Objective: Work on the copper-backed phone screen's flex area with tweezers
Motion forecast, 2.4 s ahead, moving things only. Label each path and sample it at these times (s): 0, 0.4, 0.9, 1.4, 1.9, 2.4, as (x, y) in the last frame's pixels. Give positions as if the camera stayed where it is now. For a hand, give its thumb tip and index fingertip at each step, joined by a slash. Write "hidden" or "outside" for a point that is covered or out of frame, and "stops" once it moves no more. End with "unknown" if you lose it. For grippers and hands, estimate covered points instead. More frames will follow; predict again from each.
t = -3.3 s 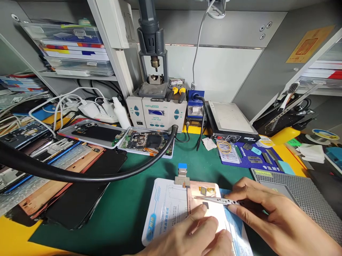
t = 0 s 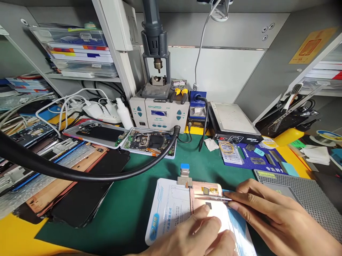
left hand: (230, 255)/(221, 248) (229, 252)/(226, 241) outside/(228, 241) (225, 251)/(227, 254) (224, 255)/(221, 254) outside

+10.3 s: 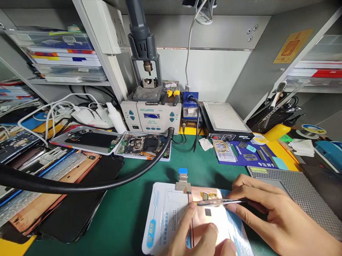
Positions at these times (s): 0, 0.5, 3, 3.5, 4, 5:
right hand: (229, 205)/(228, 209) (226, 201)/(228, 215) (222, 202)/(226, 219) (221, 199)/(228, 217) (218, 202)/(228, 215) (219, 198)/(228, 214)

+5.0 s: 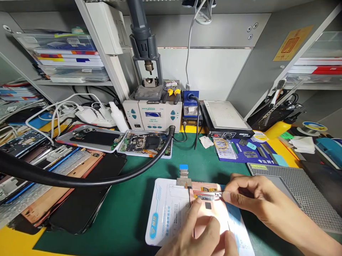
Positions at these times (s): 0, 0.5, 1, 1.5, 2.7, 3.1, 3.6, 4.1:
left hand: (225, 251)/(224, 238) (211, 242)/(217, 236) unknown
right hand: (219, 192)/(228, 208) (220, 196)/(224, 210) (228, 202)/(218, 202) (221, 193)/(217, 209) (219, 191)/(217, 206) (219, 190)/(219, 209) (219, 193)/(217, 207) (224, 199)/(215, 205)

